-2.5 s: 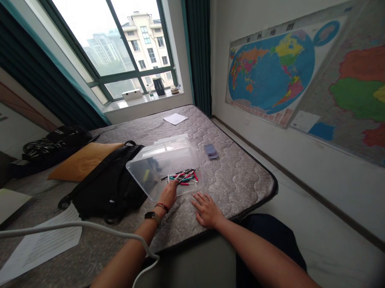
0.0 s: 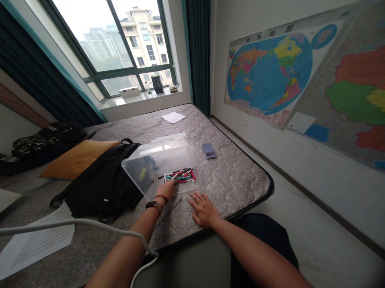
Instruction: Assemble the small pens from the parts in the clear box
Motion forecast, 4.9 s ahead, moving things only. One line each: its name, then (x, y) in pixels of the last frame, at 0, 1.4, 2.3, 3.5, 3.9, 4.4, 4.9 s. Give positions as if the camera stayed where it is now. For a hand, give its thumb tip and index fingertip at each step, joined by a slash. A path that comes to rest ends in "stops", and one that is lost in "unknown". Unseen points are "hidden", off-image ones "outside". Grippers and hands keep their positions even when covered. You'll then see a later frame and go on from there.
black-tipped pen barrel: hidden hidden hidden hidden (178, 182) (150, 208) (149, 206)
left hand: (175, 186)/(177, 184) (168, 201)/(168, 201) (179, 181)/(178, 179) (185, 178)/(181, 173) (180, 183)/(179, 182) (155, 209)/(153, 208) (151, 209)/(150, 210)

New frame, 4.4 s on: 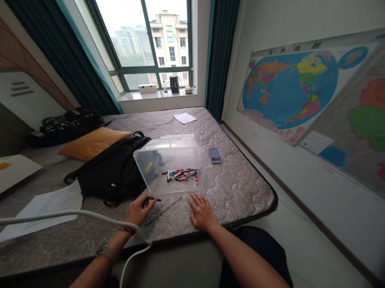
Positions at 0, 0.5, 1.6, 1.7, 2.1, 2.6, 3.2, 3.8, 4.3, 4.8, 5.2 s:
black-tipped pen barrel: (152, 199) (151, 198) (160, 197) (160, 198) (157, 206) (155, 204) (155, 202) (157, 204) stops
left hand: (156, 201)/(155, 200) (153, 201)/(151, 201) (164, 201)/(159, 200) (164, 200)/(160, 200) (159, 207)/(159, 207) (155, 206)/(157, 204) (154, 206)/(157, 203) (159, 208)/(161, 202) stops
right hand: (192, 214)/(188, 201) (192, 213)/(187, 201) (192, 212)/(187, 201) (192, 212)/(187, 201) (193, 212)/(187, 201) (192, 212)/(186, 202) (167, 202)/(164, 202) (153, 200)/(157, 197) (156, 200)/(159, 198) (156, 200)/(159, 195) (162, 201)/(163, 196)

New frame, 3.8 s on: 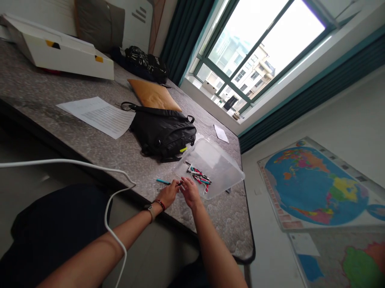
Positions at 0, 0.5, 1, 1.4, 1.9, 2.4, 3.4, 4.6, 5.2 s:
black-tipped pen barrel: (180, 183) (180, 184) (180, 183) (179, 183) (178, 181) (181, 185) (183, 189) stops
right hand: (185, 179)/(185, 179) (185, 182)/(185, 181) (185, 181)/(186, 179) (184, 184)/(185, 181) (182, 192)/(179, 190) (185, 193)/(184, 194) (188, 191)/(185, 190) (191, 189)/(189, 188) (192, 189)/(188, 187)

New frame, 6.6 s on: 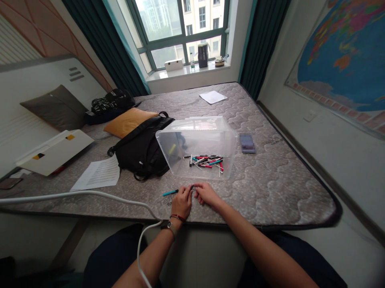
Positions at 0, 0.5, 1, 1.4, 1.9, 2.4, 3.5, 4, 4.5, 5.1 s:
right hand: (197, 190)/(191, 186) (193, 191)/(187, 189) (192, 190)/(189, 188) (202, 175)/(201, 174) (199, 171)/(199, 170) (194, 180)/(196, 182) (185, 188)/(188, 184) (187, 183)/(188, 186) stops

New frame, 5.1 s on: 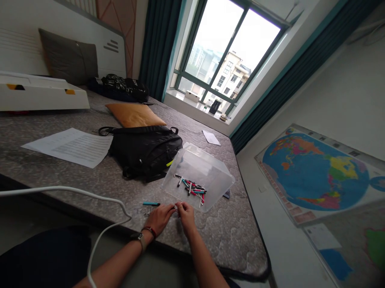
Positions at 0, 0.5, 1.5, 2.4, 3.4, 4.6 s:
red pen with white tip: hidden hidden (197, 194) (189, 199) (177, 209) (170, 211)
right hand: (177, 202)/(175, 208) (192, 190)/(188, 192) (193, 195)/(192, 197) (193, 202)/(191, 199) (178, 212)/(180, 212) (169, 210)/(172, 213)

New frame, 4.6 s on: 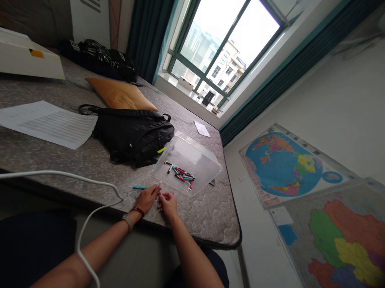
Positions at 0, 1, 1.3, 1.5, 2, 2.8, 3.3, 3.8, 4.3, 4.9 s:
red pen with white tip: (160, 194) (162, 195) (162, 195) (162, 194) (163, 196) (179, 178) stops
right hand: (159, 194)/(162, 197) (161, 193)/(162, 196) (161, 193)/(162, 197) (162, 194)/(162, 197) (163, 195)/(163, 197) (181, 184)/(183, 181) (179, 182)/(179, 179) (183, 184)/(182, 182) (186, 185)/(186, 183) (181, 178)/(181, 177)

